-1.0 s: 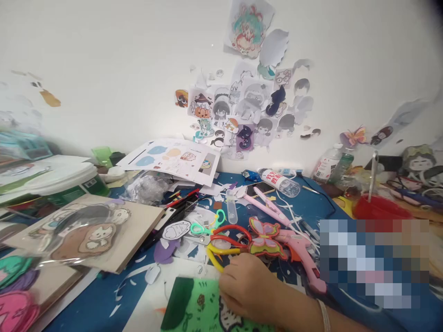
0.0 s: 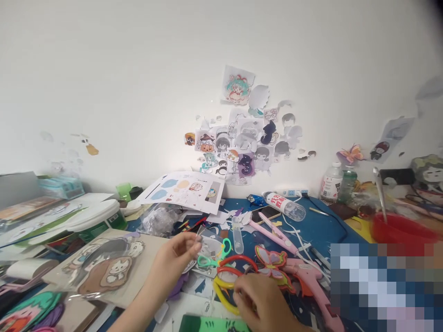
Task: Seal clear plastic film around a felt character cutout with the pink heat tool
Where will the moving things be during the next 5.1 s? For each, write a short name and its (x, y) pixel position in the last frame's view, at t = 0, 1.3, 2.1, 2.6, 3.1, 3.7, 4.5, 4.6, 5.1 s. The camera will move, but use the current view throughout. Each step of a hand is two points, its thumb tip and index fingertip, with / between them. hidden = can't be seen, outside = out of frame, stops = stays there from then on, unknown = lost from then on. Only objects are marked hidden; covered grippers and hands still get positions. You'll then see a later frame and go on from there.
clear plastic film: (210, 247) (231, 280) (234, 284) (233, 281) (235, 270) (236, 274) (236, 270) stops
left hand: (202, 241)/(200, 242) (226, 294)/(222, 250) (220, 271)/(229, 256) (220, 269)/(229, 256) (209, 257)/(218, 249) (209, 259)/(220, 249) (211, 255)/(218, 249) stops
right hand: (238, 293)/(238, 301) (235, 286)/(239, 276) (239, 282)/(243, 287) (237, 278)/(237, 272) (267, 248)/(262, 251) (260, 255)/(258, 243) stops

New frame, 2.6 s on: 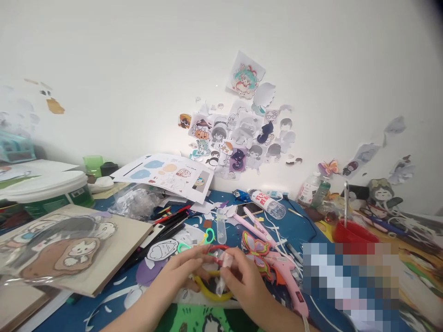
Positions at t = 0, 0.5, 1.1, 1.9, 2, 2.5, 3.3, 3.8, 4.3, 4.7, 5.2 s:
clear plastic film: (216, 270) (217, 260) (217, 263) (217, 260) (218, 259) (217, 259) (218, 262) (218, 259) (223, 263) (241, 262) (235, 258)
left hand: (205, 257)/(212, 246) (194, 245)/(201, 239) (195, 247)/(204, 238) (196, 243)/(202, 239) (196, 243)/(201, 239) (194, 243)/(200, 238) (196, 245)/(201, 238) (198, 247)/(202, 241) (203, 263)/(209, 252) (227, 320)/(231, 265) unknown
right hand: (221, 268)/(220, 262) (249, 241)/(244, 243) (242, 247)/(239, 236) (241, 246)/(241, 233) (242, 245)/(241, 233) (241, 247)/(239, 233) (241, 252)/(241, 239) (241, 244)/(243, 233) (241, 238)/(236, 241) (245, 239)/(239, 239) (245, 240)/(239, 240)

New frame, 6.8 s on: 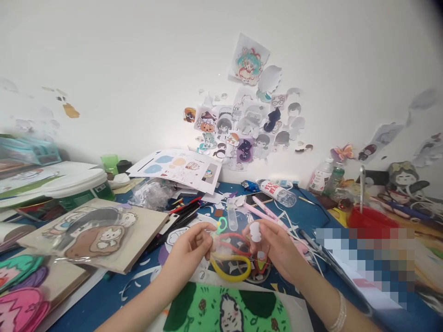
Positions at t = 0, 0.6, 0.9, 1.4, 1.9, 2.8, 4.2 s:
left hand: (216, 234)/(216, 229) (214, 239)/(216, 237) (211, 236)/(214, 234) (207, 225)/(207, 225) (213, 236)/(213, 231) (216, 238)/(214, 234) (224, 258)/(216, 220)
right hand: (260, 222)/(249, 226) (260, 229)/(252, 235) (264, 231)/(256, 234) (258, 229)/(248, 228) (257, 238)/(249, 237) (256, 236)/(250, 241) (262, 217)/(260, 221)

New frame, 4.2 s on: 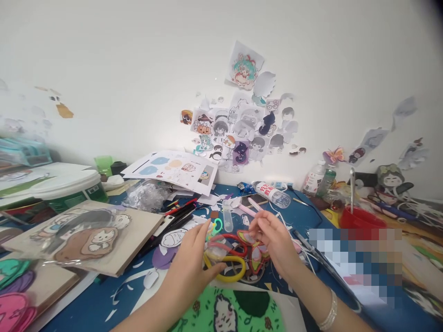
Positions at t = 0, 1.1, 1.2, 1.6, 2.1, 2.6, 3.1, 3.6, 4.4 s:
clear plastic film: (227, 244) (216, 254) (216, 253) (218, 258) (224, 255) (226, 257) (225, 258) (226, 262) (223, 258)
left hand: (218, 259)/(212, 222) (211, 230)/(214, 250) (210, 231)/(212, 252) (211, 232)/(217, 250) (219, 236)/(224, 248) (220, 237)/(229, 244) (220, 241)/(229, 255) (219, 244)/(223, 259) (219, 240)/(226, 238)
right hand: (256, 218)/(254, 221) (234, 247)/(232, 256) (233, 247)/(233, 257) (229, 255)/(229, 264) (236, 240)/(237, 248) (239, 235)/(238, 236) (240, 243)/(238, 247) (240, 242)/(237, 255) (235, 242)/(233, 249)

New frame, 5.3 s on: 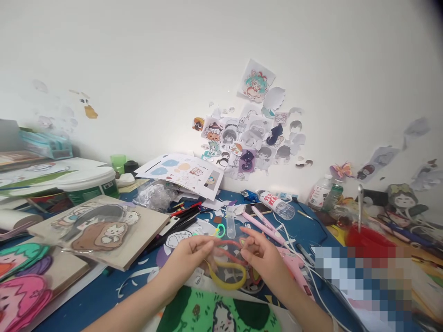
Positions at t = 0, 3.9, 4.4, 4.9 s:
clear plastic film: (227, 260) (242, 281) (243, 272) (248, 269)
purple character cutout: (164, 257) (164, 260) (169, 233) (197, 240)
left hand: (220, 240)/(224, 242) (171, 263)/(174, 254) (157, 242)/(166, 241) (187, 234)/(196, 224)
right hand: (240, 250)/(238, 230) (242, 252)/(239, 250) (243, 247)/(239, 246) (245, 243)/(239, 249)

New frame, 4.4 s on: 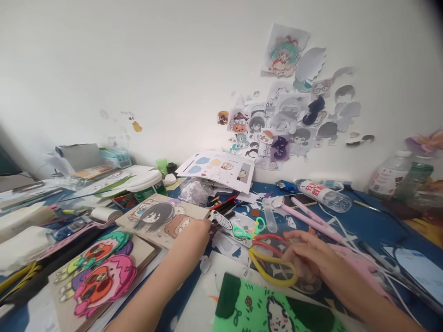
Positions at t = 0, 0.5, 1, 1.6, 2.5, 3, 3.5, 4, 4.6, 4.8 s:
clear plastic film: (294, 267) (300, 265) (307, 265) (308, 260) (297, 275) (299, 277) (301, 277) (294, 264) (283, 264) (282, 264)
purple character cutout: (212, 224) (239, 231) (286, 282) (267, 253) (278, 260) (281, 261) (283, 262) (274, 247) (279, 254) (282, 254)
left hand: (203, 232)/(210, 231) (228, 225)/(235, 216) (271, 265)/(286, 264) (269, 248)/(266, 237) (281, 266)/(273, 244) (285, 261)/(278, 247) (285, 264)/(273, 245) (275, 247)/(263, 234) (283, 255)/(271, 239) (274, 246)/(274, 239)
right hand: (290, 242)/(285, 239) (293, 237)/(285, 243) (306, 227)/(303, 240) (314, 228)/(311, 235) (289, 253)/(280, 231) (288, 251)/(282, 229) (289, 249)/(286, 245) (298, 233)/(290, 235) (285, 247)/(281, 236) (287, 247)/(284, 238)

